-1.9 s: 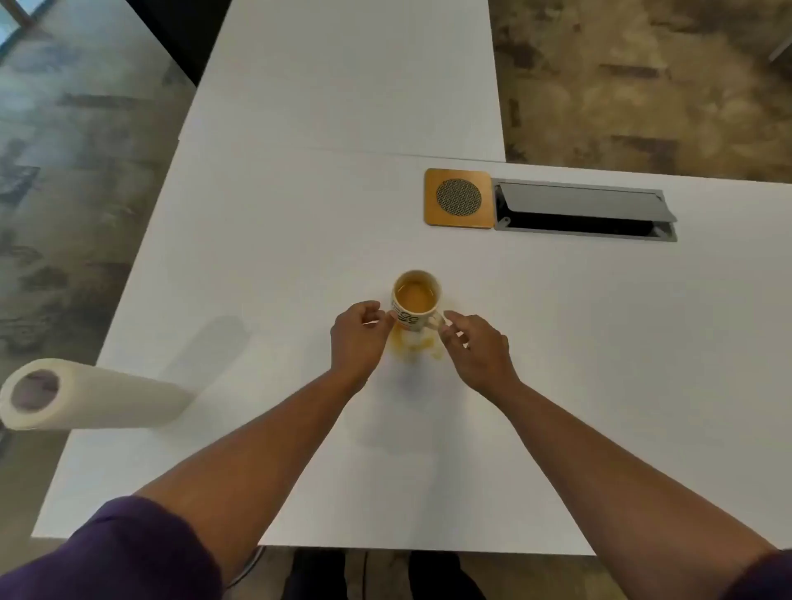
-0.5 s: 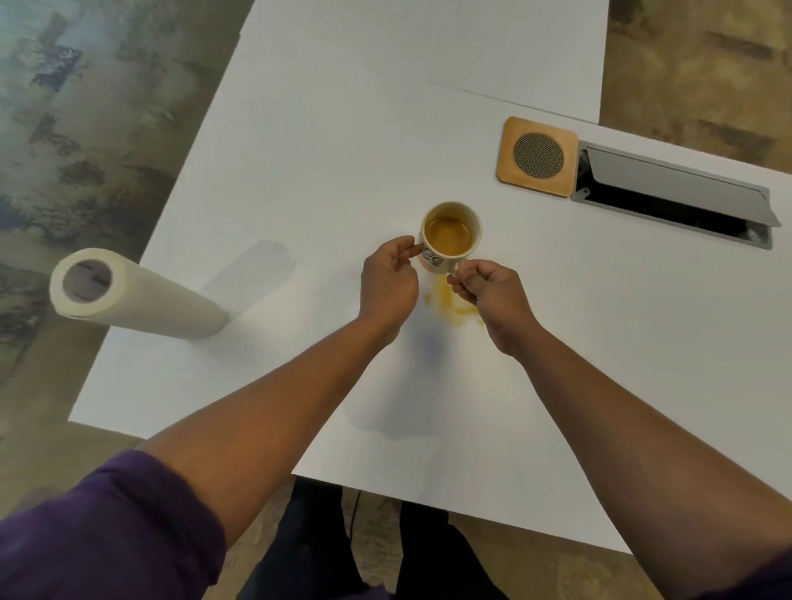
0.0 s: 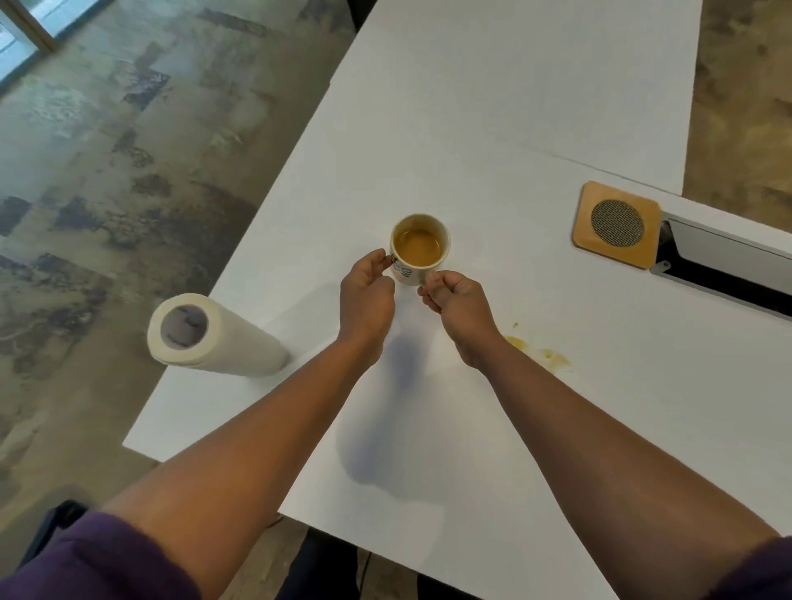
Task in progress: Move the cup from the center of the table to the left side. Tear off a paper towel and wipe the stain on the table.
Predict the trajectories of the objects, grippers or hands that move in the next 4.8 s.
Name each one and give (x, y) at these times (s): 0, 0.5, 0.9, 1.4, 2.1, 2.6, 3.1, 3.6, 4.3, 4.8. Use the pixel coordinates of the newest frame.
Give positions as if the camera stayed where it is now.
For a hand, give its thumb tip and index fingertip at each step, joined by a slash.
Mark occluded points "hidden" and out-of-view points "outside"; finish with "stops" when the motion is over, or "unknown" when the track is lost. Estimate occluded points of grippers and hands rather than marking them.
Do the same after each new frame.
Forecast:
cream printed coffee mug: (418, 247) (376, 215) stops
white paper towel roll: (217, 339) (217, 339) (217, 339) (217, 339) (217, 339) (229, 342) (228, 357) (218, 358) (224, 373) (219, 379)
white paper towel sheet: hidden hidden hidden hidden hidden hidden (275, 364) (317, 356) (328, 354) (356, 342)
left hand: (380, 287)/(378, 254) (340, 239)/(344, 223) (338, 241)/(343, 225) (349, 279)/(350, 258) (258, 346)/(275, 299) (187, 326)/(198, 283) (180, 328)/(206, 300) (157, 329)/(217, 295) (222, 364)/(231, 322) (210, 366)/(223, 332)
right hand: (427, 272)/(417, 279) (390, 237)/(378, 246) (389, 240)/(376, 249) (387, 253)/(391, 254) (268, 373)/(271, 323) (220, 376)/(233, 323) (305, 328)/(287, 334) (399, 307)/(381, 309) (389, 303)/(383, 305) (420, 293)/(415, 290)

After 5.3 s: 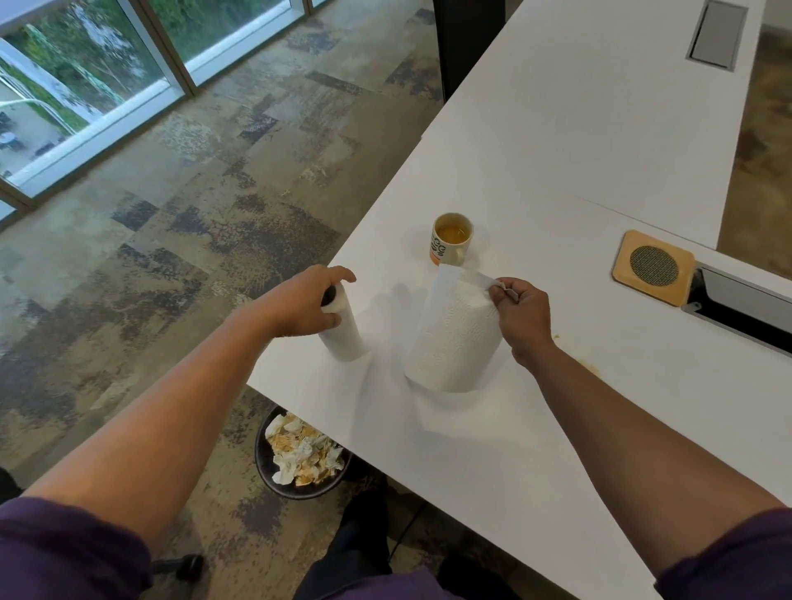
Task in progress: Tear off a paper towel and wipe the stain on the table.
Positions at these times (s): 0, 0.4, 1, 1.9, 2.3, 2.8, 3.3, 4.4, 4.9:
white paper towel sheet: (453, 332) (476, 347) (548, 374) (592, 427) (590, 429) (573, 417) (562, 421) (575, 344) (563, 330)
left hand: (338, 318)/(352, 278) (373, 334)/(372, 265) (540, 320)/(560, 350) (611, 419)/(607, 405) (607, 419)/(603, 409) (592, 380)/(575, 391) (590, 394)/(570, 400) (533, 328)/(544, 329) (534, 331)/(551, 327)
right hand: (492, 289)/(490, 285) (506, 298)/(504, 297) (597, 340)/(584, 334) (633, 384)/(639, 389) (628, 379)/(640, 387) (630, 405)/(674, 371) (608, 397)/(595, 408) (623, 383)/(605, 359) (576, 354)/(572, 325)

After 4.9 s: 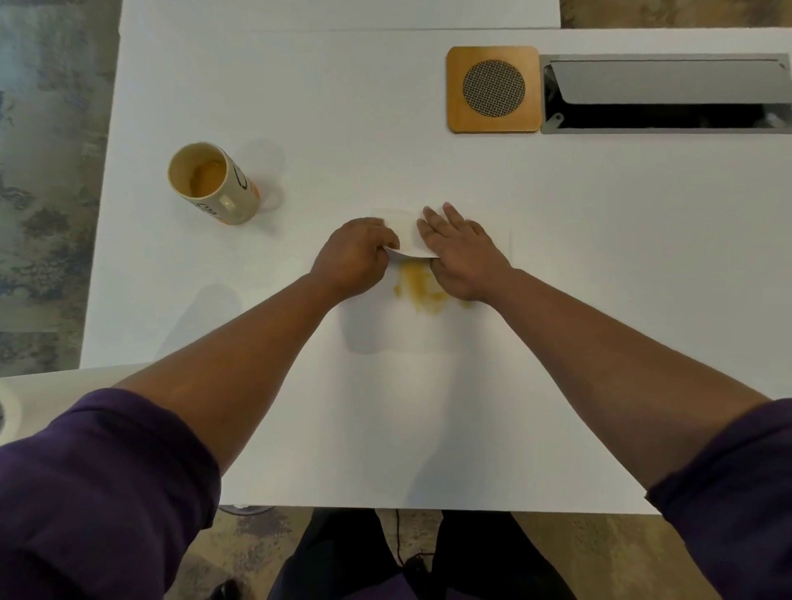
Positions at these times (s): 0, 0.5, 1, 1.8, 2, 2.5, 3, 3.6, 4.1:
white paper towel sheet: (411, 235) (417, 271) (424, 304) (457, 301) (473, 308) (495, 254) (436, 282) (405, 320) (477, 303)
left hand: (376, 255)/(396, 237) (397, 283)/(408, 241) (400, 323)/(412, 278) (454, 322)/(457, 289) (475, 340)/(473, 296) (376, 275)/(382, 251) (356, 283)/(369, 246) stops
right hand: (436, 257)/(422, 221) (429, 286)/(413, 244) (425, 328)/(418, 279) (456, 301)/(452, 276) (453, 303)/(445, 294) (522, 273)/(502, 220) (438, 305)/(442, 264) (420, 339)/(398, 308) (498, 283)/(491, 272)

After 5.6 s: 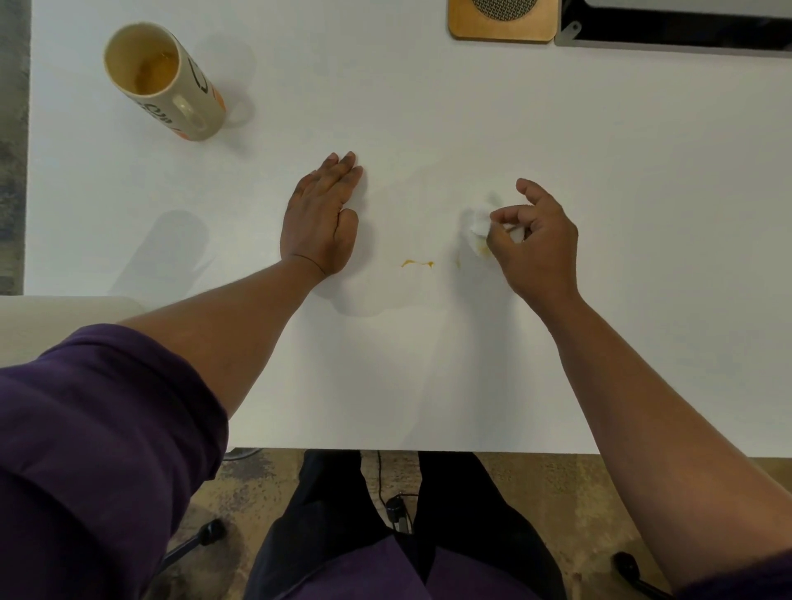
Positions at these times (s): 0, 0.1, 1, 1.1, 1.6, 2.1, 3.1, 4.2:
white paper towel sheet: (490, 230) (501, 215) (401, 241) (376, 249) (462, 131) (368, 236) (459, 206) (352, 188)
left hand: (340, 210)/(354, 169) (340, 210)/(354, 169) (339, 210)/(353, 170) (338, 209)/(353, 170) (337, 207)/(354, 170) (336, 204)/(347, 166) (338, 206)/(351, 170) (343, 203)/(326, 148)
right hand: (505, 224)/(499, 213) (514, 221)/(508, 195) (411, 270)/(398, 248) (393, 271)/(376, 254) (475, 151)/(454, 134) (402, 236)/(366, 232) (477, 228)/(457, 208) (376, 189)/(339, 185)

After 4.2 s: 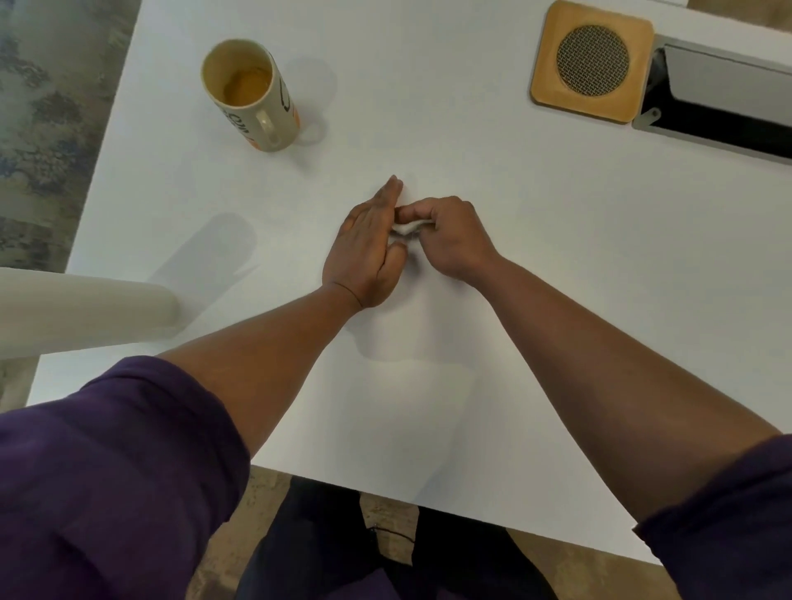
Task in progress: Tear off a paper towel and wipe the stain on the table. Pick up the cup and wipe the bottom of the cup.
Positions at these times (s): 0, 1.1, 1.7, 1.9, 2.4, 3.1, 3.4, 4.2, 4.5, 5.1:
cream printed coffee mug: (250, 95) (236, 84) (131, 94) (125, 109) (129, 117) (138, 109) (140, 108) (131, 103) (131, 104) (124, 105)
white paper towel sheet: (407, 228) (384, 180) (312, 80) (305, 95) (238, 128) (318, 116) (322, 125) (298, 104) (274, 66) (233, 112)
left hand: (395, 240)/(389, 184) (261, 114)/(283, 124) (165, 128)/(183, 125) (156, 143)/(175, 139) (154, 152)/(179, 149) (162, 147)/(189, 145) (163, 144)/(190, 142) (155, 142)/(184, 141) (147, 144)/(183, 146) (142, 145)/(179, 145)
right hand: (430, 234)/(394, 222) (394, 191)/(381, 165) (340, 104)/(323, 82) (325, 116)/(310, 95) (261, 133)/(239, 131) (340, 113)/(314, 88) (335, 138)/(325, 119) (307, 119)/(296, 109) (290, 83)/(279, 76) (244, 114)/(216, 118)

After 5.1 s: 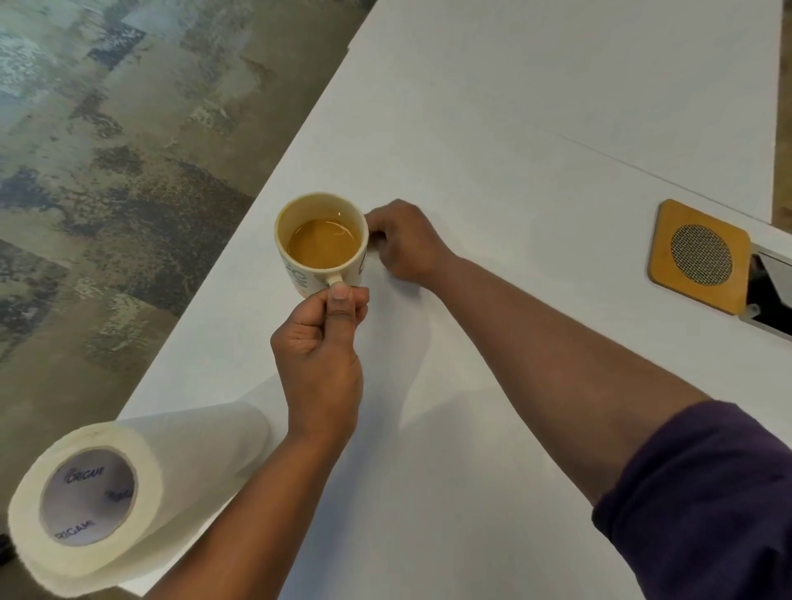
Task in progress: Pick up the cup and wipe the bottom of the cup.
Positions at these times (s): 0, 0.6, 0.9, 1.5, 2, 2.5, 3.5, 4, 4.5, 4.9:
cream printed coffee mug: (323, 241) (358, 219) (392, 224) (431, 232) (422, 234) (438, 245) (412, 239) (420, 229) (430, 246) (425, 246)
white paper towel sheet: (374, 238) (438, 279) (438, 286) (452, 271) (444, 295) (446, 293) (451, 290) (398, 320) hidden hidden
left hand: (339, 287)/(357, 284) (344, 264)/(382, 287) (362, 261)/(387, 291) (385, 246)/(417, 256) (383, 259)/(396, 264) (386, 267)/(425, 297) (370, 261)/(396, 272) (367, 250)/(411, 280) (376, 266)/(419, 303) (370, 266)/(404, 291)
right hand: (384, 241)/(355, 240) (443, 289)/(440, 277) (439, 292)/(438, 281) (442, 272)/(444, 250) (440, 293)/(443, 270) (402, 317)/(402, 295) (442, 304)/(444, 284) (399, 312)/(398, 295) (395, 308)/(393, 276) (426, 284)/(425, 259)

